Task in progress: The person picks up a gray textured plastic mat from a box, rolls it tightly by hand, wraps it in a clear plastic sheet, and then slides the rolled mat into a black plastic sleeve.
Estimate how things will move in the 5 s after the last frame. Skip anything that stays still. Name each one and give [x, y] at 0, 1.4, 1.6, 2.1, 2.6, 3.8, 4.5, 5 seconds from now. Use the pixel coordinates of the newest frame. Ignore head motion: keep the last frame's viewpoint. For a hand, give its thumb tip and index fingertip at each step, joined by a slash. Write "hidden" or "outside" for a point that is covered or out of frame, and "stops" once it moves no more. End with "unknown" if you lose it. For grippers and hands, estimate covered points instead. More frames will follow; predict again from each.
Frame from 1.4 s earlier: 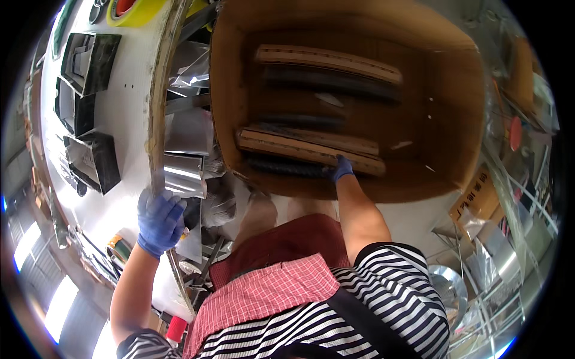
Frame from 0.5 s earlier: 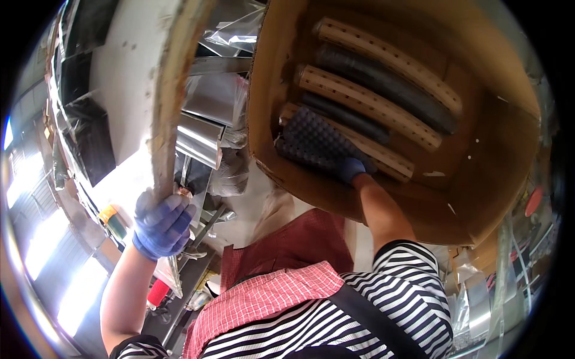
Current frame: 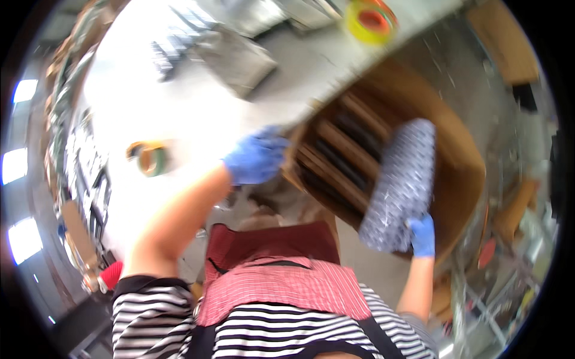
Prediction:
gray textured plastic mat: [400, 186] [144, 197] [148, 201] [148, 202] [147, 195] [118, 147] [121, 153] [131, 157]
bunch of wrapped gray rolls: [180, 38] [137, 47] [154, 33] [179, 2] stops
orange tape dispenser with green tape: [148, 157] [148, 157] [148, 157] [148, 157] [158, 106] [152, 79] stops
left hand: [273, 171]/[280, 163] [142, 224]/[144, 221] [143, 231]/[148, 221] [143, 232]/[150, 225] [152, 223]/[156, 218] [119, 200]/[124, 197] [110, 213]/[115, 204] [145, 226]/[136, 220]
right hand: [412, 221]/[409, 204] [162, 79]/[155, 62] [168, 64]/[162, 50] [182, 21]/[178, 9] [181, 90]/[172, 77] [106, 94]/[106, 82] [141, 150]/[146, 147] [193, 168]/[199, 166]

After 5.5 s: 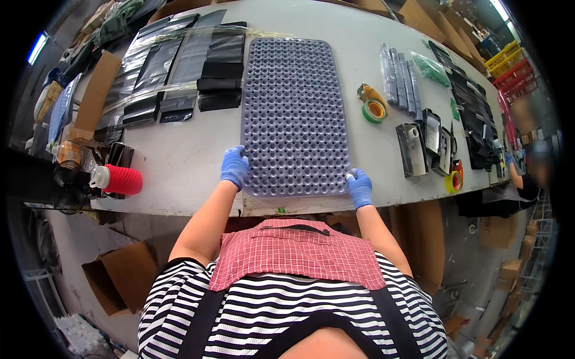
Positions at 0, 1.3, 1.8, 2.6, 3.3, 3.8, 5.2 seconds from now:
gray textured plastic mat: [295, 117] [299, 125] [299, 133] [295, 132] [285, 121] [299, 130] [286, 128]
scrap of clear tape: hidden hidden hidden hidden [355, 254] hidden [360, 243]
left hand: [246, 158]/[242, 147] [248, 163]/[243, 168] [244, 170]/[240, 172] [239, 172]/[235, 174] [226, 160]/[222, 162] [242, 161]/[241, 162] [232, 163]/[229, 164]
right hand: [347, 175]/[352, 171] [348, 185]/[347, 190] [343, 191]/[344, 196] [414, 188]/[421, 190] [355, 262]/[353, 263] [335, 286]/[338, 284] [363, 245]/[361, 246]

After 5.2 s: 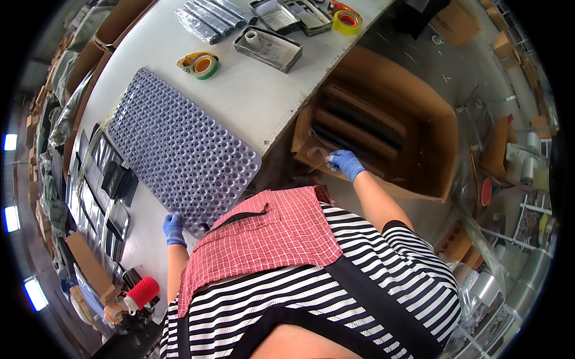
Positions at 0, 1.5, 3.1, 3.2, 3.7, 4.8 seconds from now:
gray textured plastic mat: [180, 151] [172, 144] [177, 159] [177, 159] [168, 154] [171, 154]
scrap of clear tape: [323, 158] [391, 233] hidden hidden hidden hidden
left hand: [178, 213]/[178, 215] [170, 206]/[170, 208] [229, 226]/[216, 210] [234, 227]/[222, 212] [210, 205]/[206, 199] [217, 214]/[211, 210]
right hand: [327, 157]/[327, 158] [394, 227]/[396, 225] [263, 152]/[266, 133] [261, 152]/[265, 134] [241, 179]/[226, 172] [247, 175]/[245, 165]

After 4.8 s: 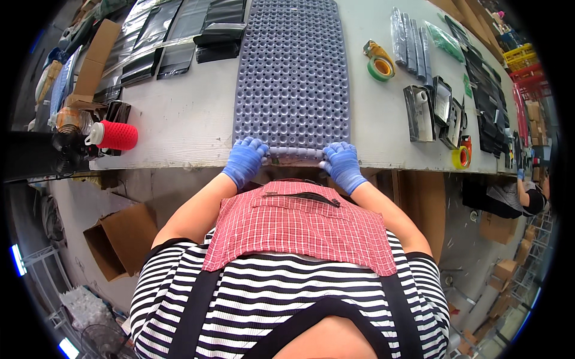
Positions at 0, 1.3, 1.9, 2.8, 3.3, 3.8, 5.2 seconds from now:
gray textured plastic mat: [293, 79] [295, 74] [293, 69] [291, 73] [294, 61] [291, 59] [297, 43]
left hand: [265, 158]/[265, 149] [277, 127]/[279, 117] [278, 110]/[280, 98] [277, 137]/[289, 126] [279, 109]/[279, 106] [269, 118]/[276, 105] [295, 77]/[293, 59]
right hand: [321, 161]/[327, 154] [316, 125]/[317, 119] [313, 113]/[312, 101] [315, 131]/[311, 120] [312, 130]/[308, 112] [317, 125]/[315, 108] [304, 92]/[306, 65]

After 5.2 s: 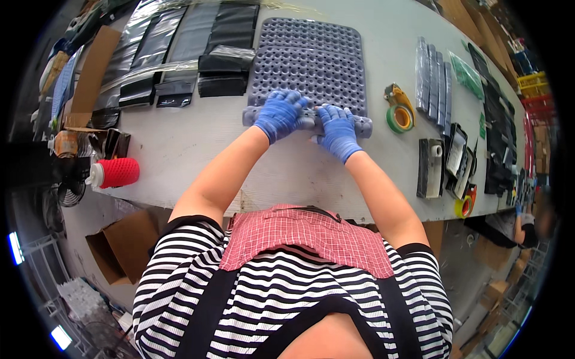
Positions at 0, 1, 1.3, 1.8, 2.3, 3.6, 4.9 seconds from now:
gray textured plastic mat: [308, 81] [315, 93] [315, 84] [311, 127] [311, 123] [310, 137] [347, 81]
left hand: [304, 124]/[303, 101] [307, 136]/[310, 101] [302, 118]/[306, 94] [311, 146]/[306, 122] [299, 147]/[304, 118] [288, 137]/[280, 119] [290, 277]/[289, 275]
right hand: [313, 138]/[317, 108] [320, 98]/[329, 85] [327, 120]/[327, 97] [322, 159]/[327, 129] [328, 147]/[330, 121] [340, 154]/[348, 131] [310, 179]/[312, 172]

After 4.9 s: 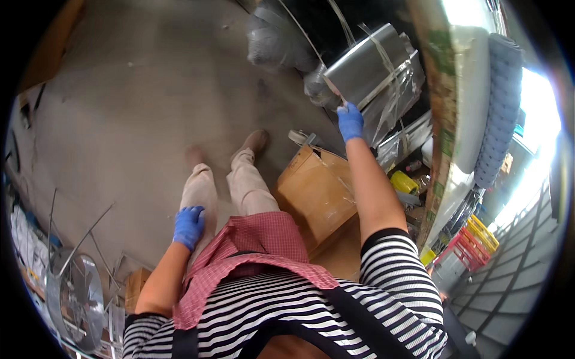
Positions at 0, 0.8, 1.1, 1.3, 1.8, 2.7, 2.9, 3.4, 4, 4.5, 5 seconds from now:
left hand: [202, 215]/[202, 210] [206, 207]/[205, 202] [207, 206]/[206, 202] [208, 207]/[207, 202] [208, 206]/[207, 201] [304, 116]/[312, 104] [332, 106]/[342, 95] [339, 100]/[348, 89] [322, 95]/[339, 81] [337, 65]/[334, 55] [325, 56]/[319, 60]
right hand: [337, 109]/[343, 104] [345, 92]/[343, 91] [342, 92]/[342, 90] [344, 91]/[346, 93] [346, 87]/[349, 87] [351, 87]/[350, 84] [351, 87]/[353, 81] [353, 82]/[355, 77] [348, 80]/[345, 78] [336, 64]/[335, 58] [322, 86]/[324, 73]

